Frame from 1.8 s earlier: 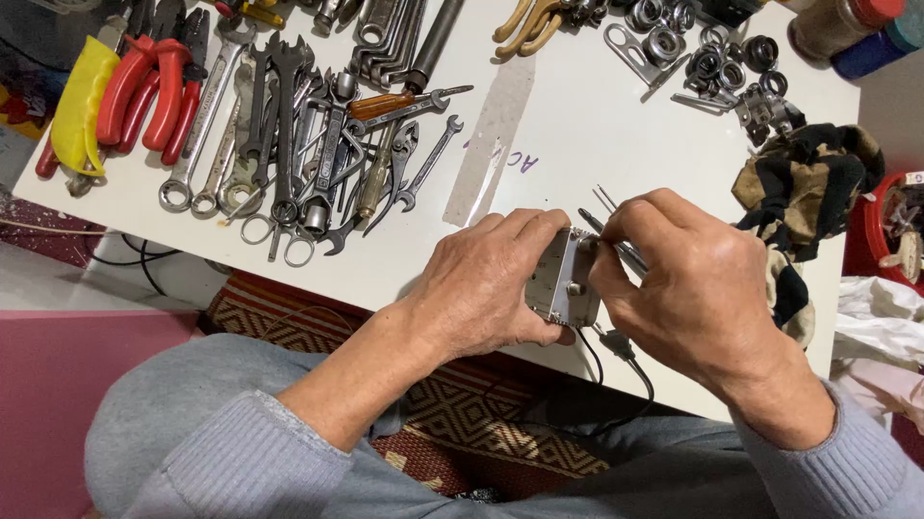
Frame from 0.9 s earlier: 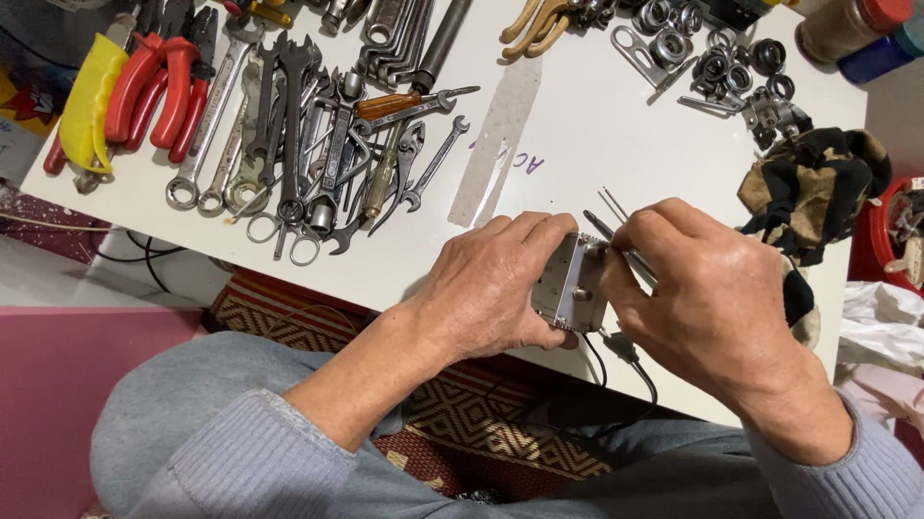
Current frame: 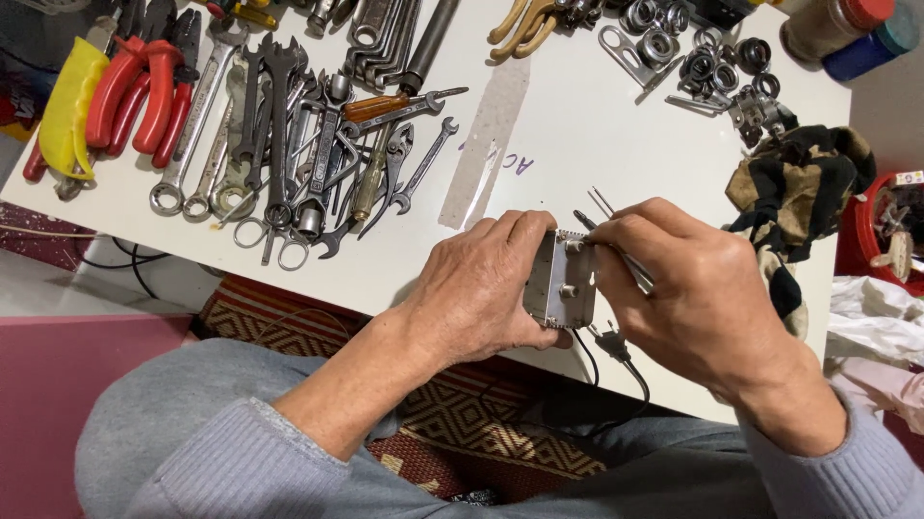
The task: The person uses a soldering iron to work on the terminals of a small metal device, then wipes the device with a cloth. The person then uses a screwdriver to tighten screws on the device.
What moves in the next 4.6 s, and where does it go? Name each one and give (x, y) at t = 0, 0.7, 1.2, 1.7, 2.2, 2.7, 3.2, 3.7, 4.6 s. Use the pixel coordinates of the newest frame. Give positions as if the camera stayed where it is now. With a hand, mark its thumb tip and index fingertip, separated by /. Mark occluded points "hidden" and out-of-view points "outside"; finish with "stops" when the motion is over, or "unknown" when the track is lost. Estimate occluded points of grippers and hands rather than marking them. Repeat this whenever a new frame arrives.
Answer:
left hand: (562, 348)/(543, 236) (559, 344)/(543, 242) (564, 343)/(541, 240) (567, 345)/(552, 226) (563, 347)/(556, 225) (578, 366)/(574, 228) (570, 363)/(572, 231) (566, 324)/(543, 245) (579, 299)/(557, 249)
right hand: (599, 247)/(592, 240) (601, 244)/(601, 247) (597, 240)/(601, 239) (601, 244)/(591, 245) (591, 258)/(591, 251) (603, 251)/(594, 248) (589, 250)/(589, 241) (614, 233)/(601, 228) (603, 255)/(590, 244)

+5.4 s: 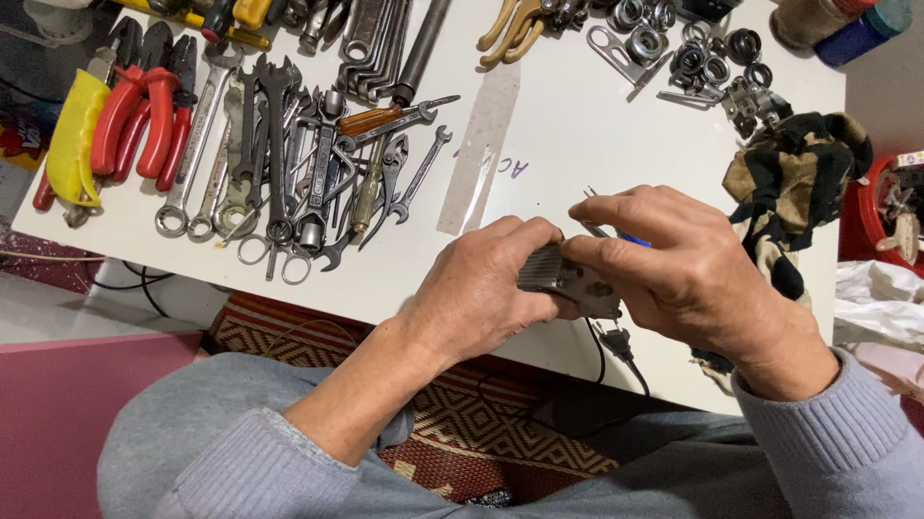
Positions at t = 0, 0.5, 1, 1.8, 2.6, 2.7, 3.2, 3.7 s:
long wooden-handled screwdriver: (640, 266) (640, 266) (640, 266) (640, 266) (640, 266) (640, 266) (640, 266) (674, 288)
right hand: (597, 247)/(570, 245) (591, 255)/(578, 247) (584, 259)/(577, 249) (585, 252)/(573, 244) (581, 255)/(573, 239) (591, 248)/(569, 241) (683, 267)/(685, 219) (703, 343)/(729, 323)

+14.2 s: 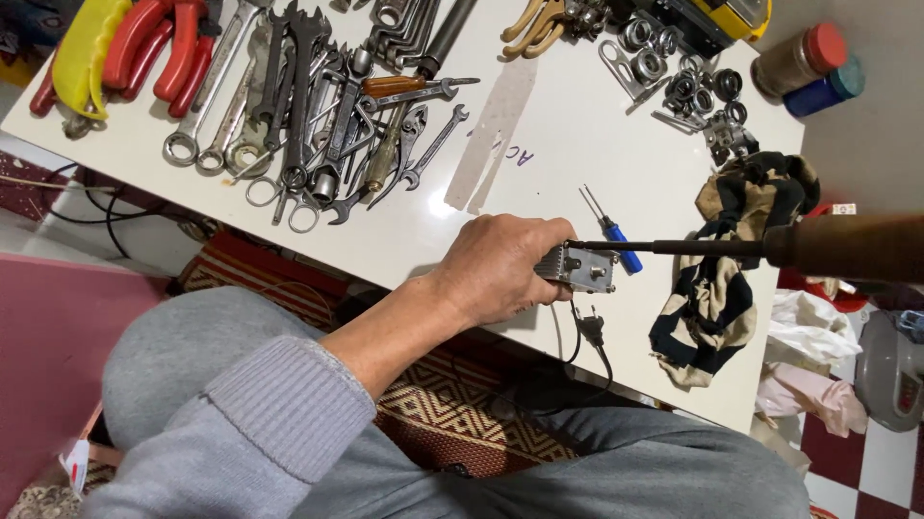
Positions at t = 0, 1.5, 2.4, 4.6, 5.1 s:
small ribbed metal device with power cord: (579, 268) (577, 268) (574, 258) (556, 223) (514, 223)
long wooden-handled screwdriver: hidden hidden (748, 227) (794, 265) (711, 266)
left hand: (565, 293)/(567, 252) (564, 293)/(563, 254) (565, 285)/(561, 244) (552, 254)/(545, 209) (510, 246)/(516, 199)

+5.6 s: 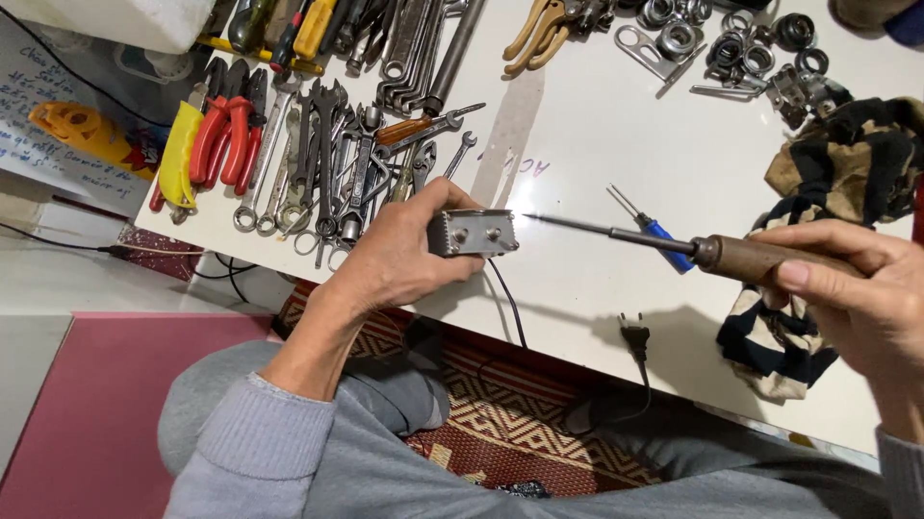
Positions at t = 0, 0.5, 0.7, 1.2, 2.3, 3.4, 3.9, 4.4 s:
small ribbed metal device with power cord: (474, 234) (468, 250) (466, 251) (473, 248) stops
long wooden-handled screwdriver: (699, 251) (677, 280) (677, 283) (676, 276) (692, 226) (694, 215) stops
left hand: (476, 267)/(470, 216) (463, 282)/(491, 224) (460, 279)/(488, 226) (462, 278)/(495, 224) (473, 279)/(500, 229) stops
right hand: (782, 271)/(761, 235) (743, 321)/(728, 268) (746, 325)/(733, 268) (739, 316)/(727, 265) (811, 204)/(825, 165) (834, 174)/(824, 173) unknown

